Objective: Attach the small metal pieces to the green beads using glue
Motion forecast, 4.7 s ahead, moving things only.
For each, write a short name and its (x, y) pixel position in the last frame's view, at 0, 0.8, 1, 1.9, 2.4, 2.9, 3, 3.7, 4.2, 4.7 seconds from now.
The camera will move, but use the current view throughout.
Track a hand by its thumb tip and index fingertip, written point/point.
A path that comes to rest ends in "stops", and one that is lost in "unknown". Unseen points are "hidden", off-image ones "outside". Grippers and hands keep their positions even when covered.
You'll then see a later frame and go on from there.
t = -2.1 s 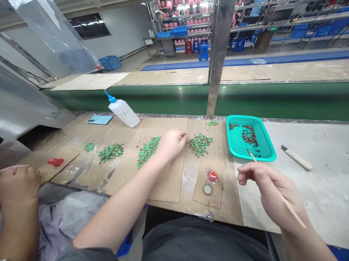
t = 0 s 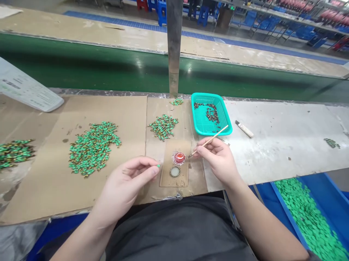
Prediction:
thin wooden glue brush: (207, 142) (207, 148) (208, 149) (218, 165) (220, 165) stops
small green bead: (159, 166) (161, 170) (163, 170) (175, 180) (176, 181) stops
left hand: (162, 168)/(156, 167) (169, 174)/(160, 174) (171, 173)/(163, 173) (180, 176)/(177, 183) (181, 179)/(177, 186) (180, 181)/(177, 189) stops
right hand: (195, 145)/(197, 147) (193, 149)/(200, 151) (194, 151)/(200, 152) (195, 175)/(205, 171) (193, 177)/(203, 175) (194, 176)/(206, 176) (194, 176)/(206, 175) (196, 175)/(207, 175) (195, 177)/(206, 177) (196, 174)/(207, 174)

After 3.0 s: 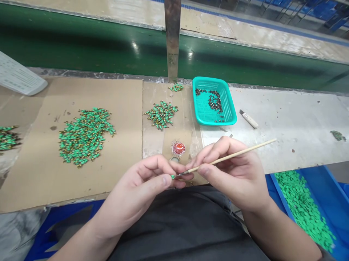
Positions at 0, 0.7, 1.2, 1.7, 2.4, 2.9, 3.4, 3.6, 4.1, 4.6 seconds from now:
thin wooden glue brush: (226, 158) (227, 157) (227, 159) (226, 157) (282, 122) (219, 94) (212, 95) (224, 94) (231, 134) (228, 163)
small green bead: (173, 177) (173, 176) (173, 177) (173, 177) (164, 169) (153, 162) (155, 164) (156, 165) (174, 150) (181, 160)
small bronze metal cap: hidden hidden hidden hidden hidden hidden hidden hidden (200, 131) (194, 156)
left hand: (178, 173)/(175, 182) (177, 174)/(174, 181) (178, 174)/(175, 182) (176, 174)/(176, 181) (169, 166)/(162, 169) (154, 162)/(150, 169) unknown
right hand: (195, 169)/(208, 169) (196, 168)/(209, 168) (195, 170)/(207, 170) (196, 168)/(209, 168) (250, 116)/(243, 123) (211, 97)/(208, 98) (204, 100)/(205, 98) (212, 101)/(209, 103) (197, 134)/(201, 134) (191, 156)/(193, 160)

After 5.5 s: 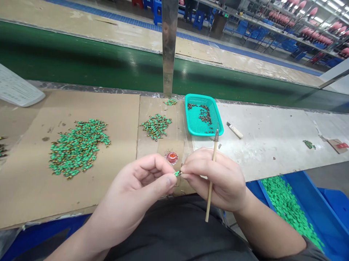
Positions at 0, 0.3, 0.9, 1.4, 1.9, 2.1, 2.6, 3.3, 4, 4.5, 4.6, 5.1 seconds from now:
thin wooden glue brush: (212, 175) (211, 177) (213, 180) (212, 187) (210, 184) (210, 183) (211, 182) (208, 182) (233, 174) (234, 170) (232, 170) (223, 166)
small green bead: (177, 174) (177, 174) (175, 176) (178, 182) (177, 180) (176, 176) (176, 176) (176, 176) (154, 123) hidden hidden hidden
small bronze metal cap: (181, 173) (180, 173) (179, 174) (180, 182) (179, 180) (179, 176) (179, 176) (178, 176) hidden hidden hidden hidden
left hand: (180, 173)/(171, 183) (180, 173)/(172, 185) (172, 177)/(171, 184) (163, 182)/(174, 189) (166, 180)/(174, 187) (172, 176)/(172, 184) (178, 176)/(176, 187) (177, 176)/(175, 188) (153, 124)/(149, 120) (101, 145)/(112, 146) (102, 145)/(110, 147) (100, 144)/(99, 149)
right hand: (186, 174)/(177, 180) (187, 176)/(177, 183) (181, 177)/(182, 179) (178, 184)/(183, 190) (177, 180)/(181, 188) (178, 176)/(180, 183) (172, 181)/(181, 180) (176, 177)/(180, 182) (226, 154)/(199, 161) (213, 155)/(210, 158) (210, 155)/(208, 158) (202, 156)/(201, 157)

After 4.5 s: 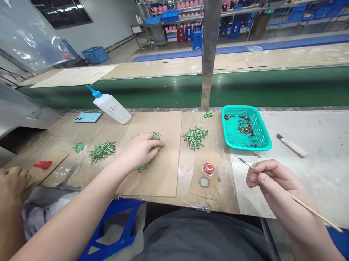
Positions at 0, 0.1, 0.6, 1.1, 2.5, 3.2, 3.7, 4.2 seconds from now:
thin wooden glue brush: (290, 195) (287, 194) (273, 187) (272, 186) (241, 158) (244, 162) (255, 180) (259, 186)
small green bead: hidden hidden (158, 148) (163, 159) (193, 169) (197, 174) (204, 185) (204, 186)
left hand: (157, 148)/(163, 149) (158, 148)/(162, 150) (158, 148)/(157, 151) (162, 160)/(163, 163) (196, 171)/(192, 176) (201, 174)/(197, 178) (210, 183)/(203, 190) (210, 185)/(203, 191)
right hand: (257, 170)/(254, 174) (254, 170)/(250, 173) (243, 170)/(242, 170) (241, 170)/(242, 171) (226, 157)/(228, 162) (226, 163)/(230, 164) (230, 183)/(234, 185) (229, 189)/(228, 190)

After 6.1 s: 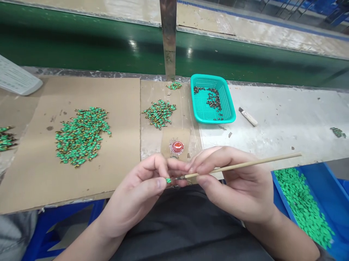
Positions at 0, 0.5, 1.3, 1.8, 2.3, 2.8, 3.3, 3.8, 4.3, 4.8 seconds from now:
thin wooden glue brush: (238, 166) (242, 167) (244, 172) (302, 119) (213, 97) (208, 99) (236, 138) (239, 149) (239, 164) (230, 168)
small green bead: (168, 181) (167, 183) (169, 183) (157, 175) (146, 167) (146, 170) (149, 173) (178, 170) (182, 170) (185, 174)
small bronze metal cap: hidden hidden hidden hidden hidden hidden (200, 139) (204, 151) (198, 167) (189, 174)
left hand: (172, 178)/(170, 182) (173, 179)/(172, 183) (175, 180)/(173, 184) (160, 169)/(157, 176) (148, 163)/(142, 171) (150, 163)/(146, 171) (157, 169)/(155, 177) (181, 165)/(176, 173) (188, 168)/(177, 180) (188, 171)/(180, 182)
right hand: (194, 179)/(197, 181) (197, 179)/(203, 183) (193, 184)/(199, 188) (255, 118)/(253, 120) (203, 102)/(205, 100) (200, 103)/(202, 100) (204, 139)/(209, 146) (200, 155)/(207, 154) (195, 171)/(199, 177) (180, 184)/(189, 184)

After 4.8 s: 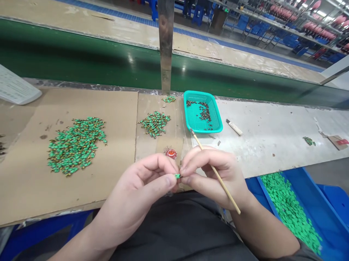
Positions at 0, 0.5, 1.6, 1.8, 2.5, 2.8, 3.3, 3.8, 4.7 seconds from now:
thin wooden glue brush: (214, 169) (214, 170) (213, 178) (210, 174) (205, 170) (203, 167) (204, 172) (203, 171) (223, 160)
small green bead: (178, 176) (178, 176) (177, 178) (176, 176) (172, 170) (171, 170) (171, 171) (172, 171) (162, 152)
small bronze metal cap: (181, 175) (181, 176) (180, 178) (179, 175) (175, 170) (174, 171) (173, 172) (174, 172) hidden
left hand: (180, 172)/(173, 184) (182, 173)/(173, 187) (167, 179)/(173, 185) (168, 177)/(172, 184) (171, 171)/(171, 179) (173, 172)/(169, 179) (174, 171)/(168, 181) (175, 171)/(170, 181) (159, 147)/(156, 155)
right hand: (173, 185)/(181, 183) (178, 179)/(182, 185) (177, 177)/(180, 186) (177, 175)/(179, 183) (173, 173)/(177, 177) (173, 173)/(177, 177) (172, 172)/(176, 179) (173, 173)/(175, 179) (200, 145)/(200, 163)

